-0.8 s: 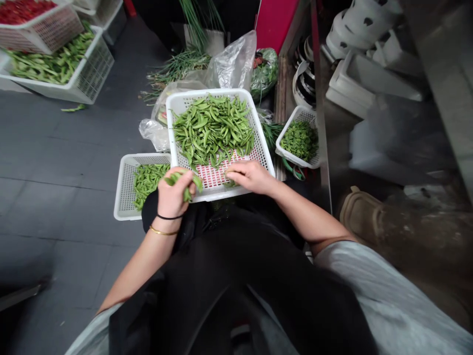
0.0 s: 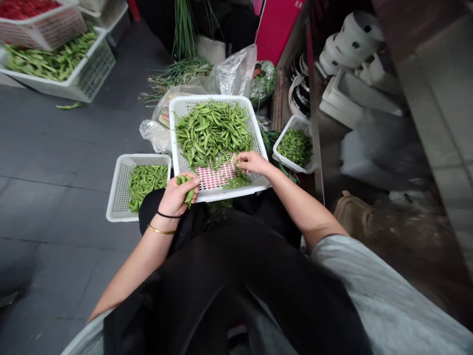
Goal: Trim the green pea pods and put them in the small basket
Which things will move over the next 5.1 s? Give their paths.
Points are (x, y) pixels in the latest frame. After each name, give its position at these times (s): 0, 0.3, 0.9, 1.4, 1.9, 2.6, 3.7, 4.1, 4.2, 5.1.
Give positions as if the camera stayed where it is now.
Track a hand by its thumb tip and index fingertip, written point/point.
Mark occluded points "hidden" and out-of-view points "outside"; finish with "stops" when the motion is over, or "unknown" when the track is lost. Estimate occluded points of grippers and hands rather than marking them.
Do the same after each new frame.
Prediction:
handful of green pea pods: (186, 189) (211, 178) (200, 191) (204, 196) (195, 184) (188, 189) (204, 179) (185, 170) (189, 173) (170, 176)
left hand: (202, 180)/(197, 181) (228, 180)/(220, 179) (217, 188)/(210, 190) (220, 197)/(218, 200) (202, 175)/(200, 180) (204, 181)/(200, 180) (219, 175)/(215, 175) (203, 169)/(198, 169) (206, 172)/(201, 170) (187, 168)/(182, 171)
right hand: (238, 166)/(234, 165) (224, 173)/(221, 171) (222, 190)/(227, 195) (222, 190)/(225, 192) (219, 172)/(216, 181) (242, 174)/(246, 173) (212, 165)/(214, 168) (239, 157)/(241, 158) (230, 170)/(232, 166) (233, 180)/(236, 182)

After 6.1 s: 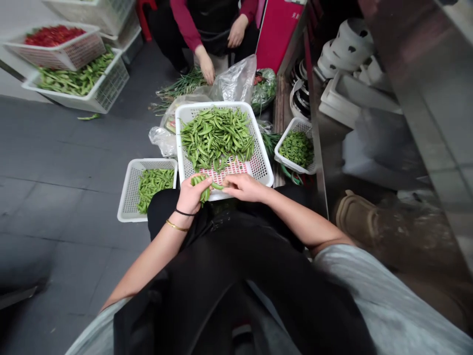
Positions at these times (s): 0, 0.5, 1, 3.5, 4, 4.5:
handful of green pea pods: (201, 187) (208, 198) (216, 200) (213, 202) (167, 185) (139, 173)
left hand: (216, 180)/(209, 182) (221, 196)/(218, 193) (226, 203)/(224, 200) (195, 212)/(216, 171) (203, 212)/(193, 217) (132, 171)/(139, 169)
right hand: (223, 191)/(225, 192) (239, 172)/(238, 176) (222, 194)/(228, 200) unknown

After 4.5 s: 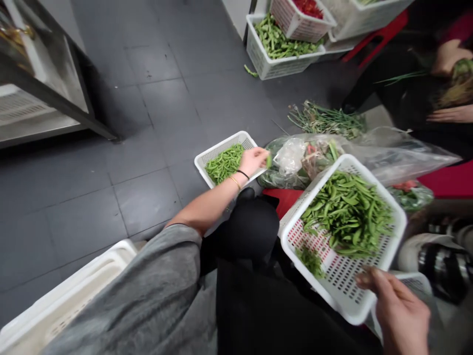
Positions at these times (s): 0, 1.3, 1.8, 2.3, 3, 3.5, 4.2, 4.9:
small white basket of pea pods: (228, 162) hidden (223, 176) (225, 172) (241, 175) stops
handful of green pea pods: hidden hidden hidden hidden hidden (358, 284) (360, 275) (380, 289)

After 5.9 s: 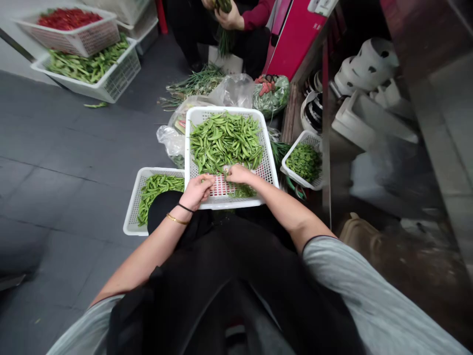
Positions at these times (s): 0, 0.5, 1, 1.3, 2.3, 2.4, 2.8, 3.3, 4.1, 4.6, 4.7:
handful of green pea pods: (226, 183) (224, 180) (224, 189) (226, 192) (225, 188) (227, 195) (223, 198) (221, 190) (220, 187) (222, 197) (223, 200)
left hand: (218, 180)/(214, 180) (225, 172)/(217, 180) (234, 180)/(233, 185) (239, 199)/(235, 199) (230, 180)/(224, 186) (235, 187)/(229, 190) (234, 196)/(233, 196) (221, 179)/(223, 186) (231, 184)/(225, 189) (232, 198)/(233, 198) (235, 202)/(232, 205)
right hand: (226, 181)/(229, 181) (231, 185)/(234, 188) (251, 168)/(249, 171) (232, 191)/(237, 195) (232, 190)/(234, 193) (231, 201)/(234, 205) (249, 180)/(247, 176) (234, 185)/(235, 194) (232, 196)/(235, 200) (245, 188)/(243, 180) (236, 198)/(236, 196)

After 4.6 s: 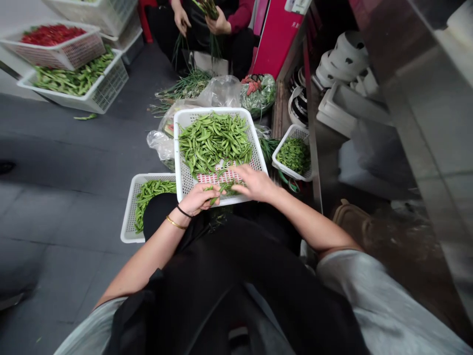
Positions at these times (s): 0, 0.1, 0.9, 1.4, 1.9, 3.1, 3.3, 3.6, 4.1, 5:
handful of green pea pods: (212, 194) (213, 197) (198, 187) (204, 185) (209, 191) (188, 186) (196, 181) (209, 196) (200, 186) (191, 181)
left hand: (222, 194)/(224, 195) (225, 197)/(223, 201) (212, 183)/(209, 183) (216, 179)/(211, 181) (222, 193)/(216, 191) (198, 178)/(195, 180) (209, 180)/(204, 182) (220, 191)/(218, 194) (210, 175)/(206, 180) (198, 173)/(195, 178)
right hand: (234, 184)/(233, 177) (226, 195)/(227, 192) (227, 171)/(225, 170) (221, 186)/(225, 189) (222, 205)/(227, 212) (213, 174)/(216, 172) (214, 184)/(218, 183) (219, 187)/(221, 192) (228, 178)/(230, 183) (217, 182)/(222, 189)

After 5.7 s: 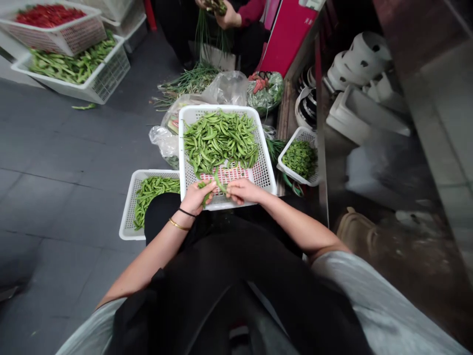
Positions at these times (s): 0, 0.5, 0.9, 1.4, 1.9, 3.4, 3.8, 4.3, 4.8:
handful of green pea pods: (205, 191) (214, 204) (201, 191) (215, 194) (196, 191) (209, 204) (217, 187) (155, 183) hidden
left hand: (219, 183)/(215, 187) (227, 197)/(222, 199) (216, 184)/(209, 185) (230, 206)/(225, 202) (207, 188)/(207, 185) (221, 199)/(223, 200) (229, 193)/(225, 187) (165, 175)/(164, 170) (154, 182)/(153, 180)
right hand: (226, 188)/(228, 196) (227, 194)/(231, 198) (232, 190)/(231, 185) (222, 193)/(231, 199) (224, 167)/(223, 163) (243, 181)/(245, 180) (225, 182)/(229, 189) (222, 182)/(222, 180) (218, 177)/(220, 178)

